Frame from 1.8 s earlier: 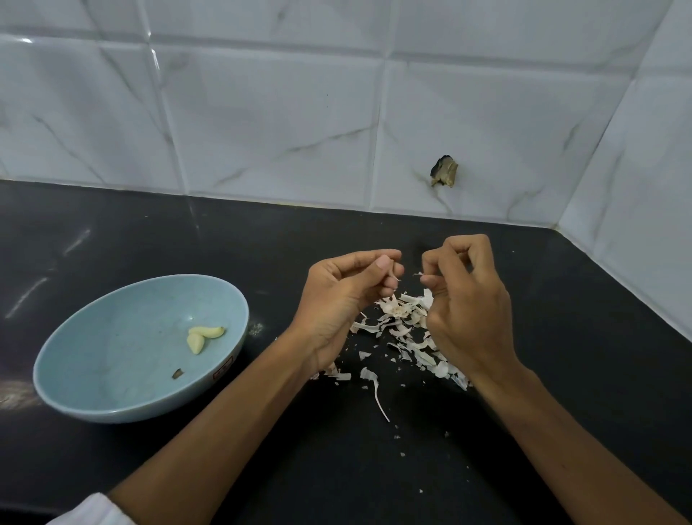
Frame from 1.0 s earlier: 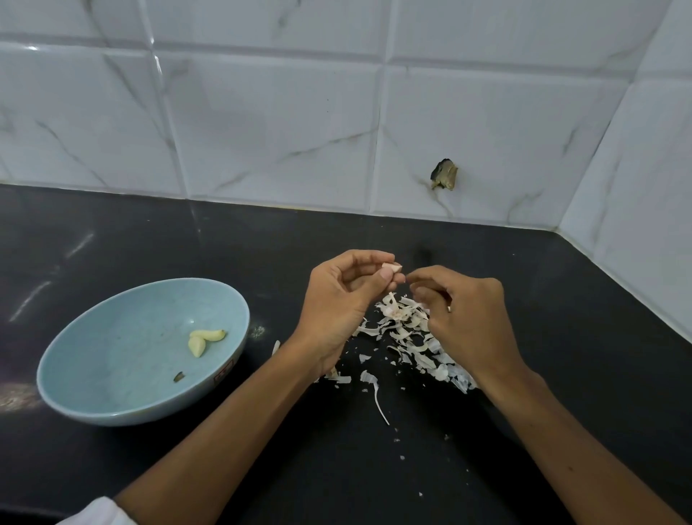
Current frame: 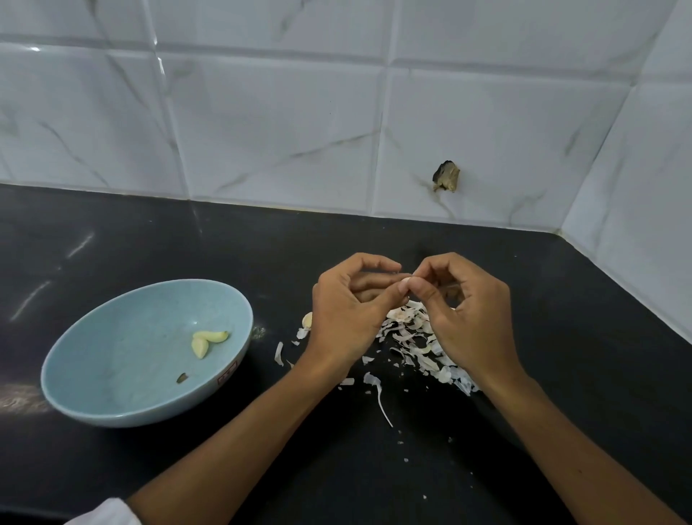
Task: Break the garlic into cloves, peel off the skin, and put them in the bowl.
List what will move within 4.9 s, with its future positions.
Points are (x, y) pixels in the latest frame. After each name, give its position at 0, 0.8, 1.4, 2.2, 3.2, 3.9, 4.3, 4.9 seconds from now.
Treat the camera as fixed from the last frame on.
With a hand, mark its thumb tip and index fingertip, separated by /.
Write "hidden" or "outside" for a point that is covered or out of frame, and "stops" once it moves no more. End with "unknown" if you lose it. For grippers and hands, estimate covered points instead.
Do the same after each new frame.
small garlic clove: (407, 280) (420, 292) (411, 270) (408, 265) (407, 273) (420, 285) (418, 281) (408, 276)
left hand: (410, 285)/(397, 270) (423, 298)/(403, 302) (410, 278)/(383, 272) (405, 278)/(379, 262) (408, 279)/(404, 259) (417, 288)/(418, 272) (410, 284)/(413, 274) (403, 282)/(408, 275)
right hand: (408, 276)/(414, 280) (446, 293)/(430, 291) (428, 263)/(424, 267) (409, 271)/(413, 267) (413, 270)/(413, 269) (437, 287)/(428, 290) (430, 275)/(423, 282) (427, 287)/(414, 287)

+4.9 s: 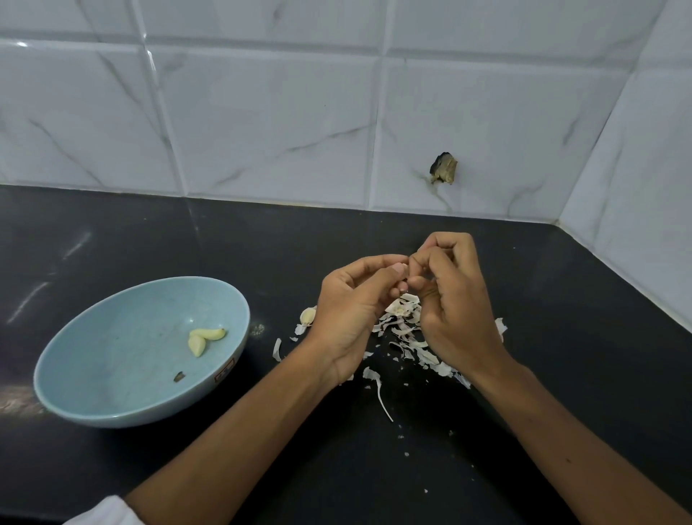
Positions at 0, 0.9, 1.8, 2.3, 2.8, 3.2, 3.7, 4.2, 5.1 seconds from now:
small garlic clove: (407, 268) (388, 251) (399, 275) (401, 282) (399, 287) (404, 288) (406, 283) (401, 273) (391, 257)
left hand: (401, 275)/(407, 268) (385, 257)/(391, 249) (400, 273)/(407, 276) (401, 282)/(413, 285) (399, 293)/(408, 297) (406, 279)/(414, 288) (406, 280)/(408, 283) (398, 269)/(409, 265) (390, 266)/(376, 241)
right hand: (426, 279)/(413, 280) (429, 270)/(416, 266) (410, 273)/(411, 271) (423, 273)/(413, 276) (432, 284)/(406, 282) (441, 288)/(412, 286) (439, 285)/(417, 286) (435, 284)/(420, 287) (421, 296)/(404, 282)

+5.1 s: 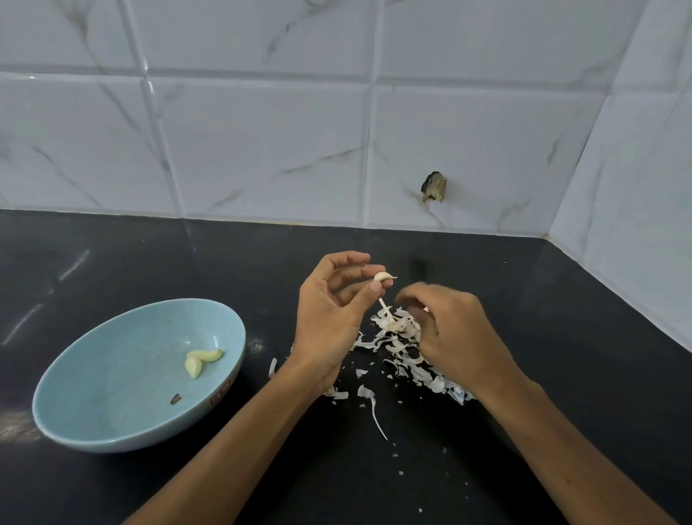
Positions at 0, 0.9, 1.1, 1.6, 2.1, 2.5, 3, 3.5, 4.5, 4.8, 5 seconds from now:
small garlic clove: (383, 276) (412, 301) (411, 298) (402, 293) (400, 291) (392, 288) (387, 284) (390, 292) (397, 302) (398, 301) (393, 294)
left hand: (382, 285)/(368, 261) (411, 315)/(409, 304) (413, 315)/(411, 302) (405, 306)/(405, 285) (402, 302)/(403, 285) (395, 295)/(391, 279) (387, 293)/(389, 277) (396, 296)/(381, 287) (400, 303)/(379, 281) (402, 301)/(380, 280) (399, 295)/(376, 273)
right hand: (413, 313)/(397, 300) (421, 295)/(418, 303) (426, 298)/(416, 299) (419, 291)/(408, 292) (418, 275)/(413, 282) (425, 272)/(422, 275) (420, 283)/(412, 275) (400, 291)/(396, 284) (405, 293)/(407, 299) (405, 290)/(406, 295) (413, 283)/(404, 285)

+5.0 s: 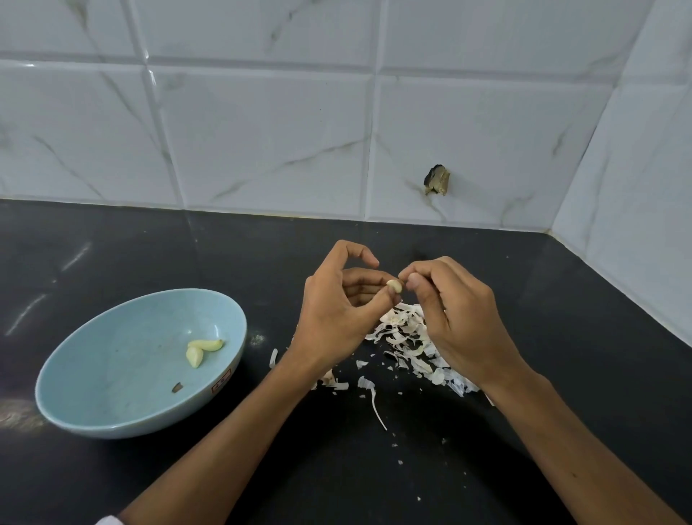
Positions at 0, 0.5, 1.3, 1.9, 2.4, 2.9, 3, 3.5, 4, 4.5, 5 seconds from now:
small garlic clove: (395, 286) (392, 289) (400, 283) (396, 281) (402, 301) (412, 298) (413, 298) (400, 296) (394, 281) stops
left hand: (400, 286)/(377, 265) (401, 292)/(381, 267) (402, 284)/(381, 258) (393, 277)/(380, 259) (385, 296)/(391, 290) (405, 288)/(404, 292) (406, 290)/(406, 289) (391, 286)/(396, 289) (382, 273)/(387, 275) stops
right hand: (415, 275)/(405, 277) (402, 286)/(400, 283) (408, 280)/(407, 281) (416, 272)/(416, 277) (394, 303)/(375, 301) (401, 290)/(395, 272) (401, 293)/(394, 270) (397, 294)/(391, 259) (386, 287)/(390, 264) (391, 287)/(397, 278) (393, 291)/(397, 282)

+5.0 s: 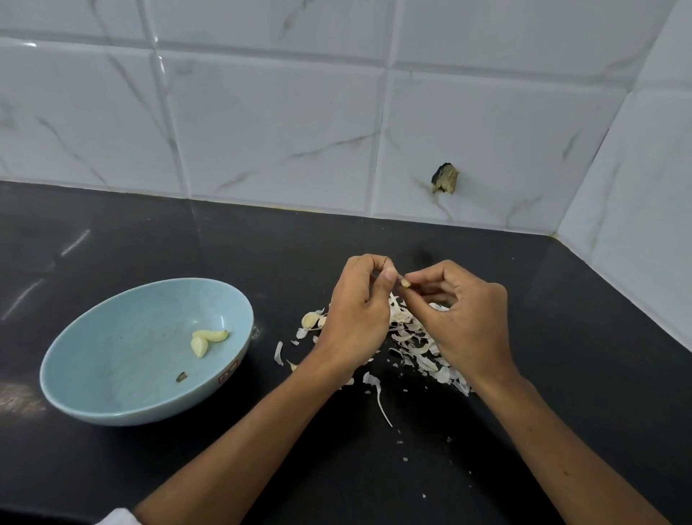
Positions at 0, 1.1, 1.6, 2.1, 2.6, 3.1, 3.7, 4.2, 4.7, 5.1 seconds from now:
small garlic clove: (404, 283) (405, 281) (396, 284) (393, 292) (232, 301) (216, 352) stops
garlic clove with thin papery tail: hidden hidden hidden hidden hidden hidden hidden (325, 321) (371, 261) (361, 256)
left hand: (389, 267)/(400, 276) (408, 284)/(404, 268) (402, 286)/(380, 258) (354, 291)/(356, 268) (207, 273)/(194, 284) (200, 269)/(199, 279) (315, 262)/(341, 246) (318, 234)/(330, 231) (355, 253)/(364, 248) (359, 258)/(357, 257)
right hand: (402, 288)/(406, 279) (410, 289)/(419, 281) (413, 289)/(415, 280) (401, 293)/(396, 287) (223, 298)/(224, 294) (230, 269)/(226, 269) (354, 289)/(344, 285) (321, 321)/(323, 315) (379, 252)/(373, 282) (365, 260)/(362, 254)

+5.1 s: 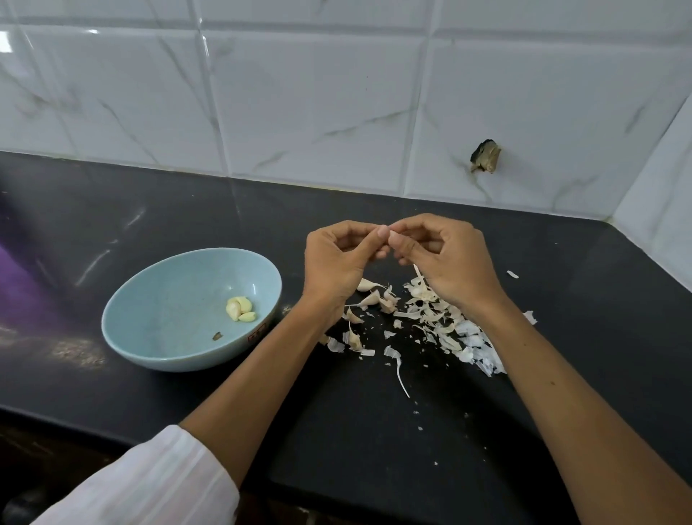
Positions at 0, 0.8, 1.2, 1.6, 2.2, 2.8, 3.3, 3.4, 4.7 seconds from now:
garlic clove with thin papery tail: (387, 233) (424, 313) (419, 305) (416, 284) (432, 240) (433, 234) (437, 236) (437, 237) (431, 250)
left hand: (386, 234)/(384, 233) (378, 211)/(393, 230) (388, 213)/(402, 232) (401, 222)/(411, 229) (421, 239)/(434, 233) (432, 245)/(433, 238) (431, 241)/(435, 236) (430, 240)/(434, 236) (426, 244)/(439, 246)
right hand: (391, 236)/(389, 231) (440, 345)/(430, 347) (433, 338)/(423, 342) (415, 283)/(418, 278) (438, 236)/(428, 244) (441, 230)/(442, 223) (447, 237)/(444, 239) (446, 238)/(442, 241) (443, 246)/(439, 226)

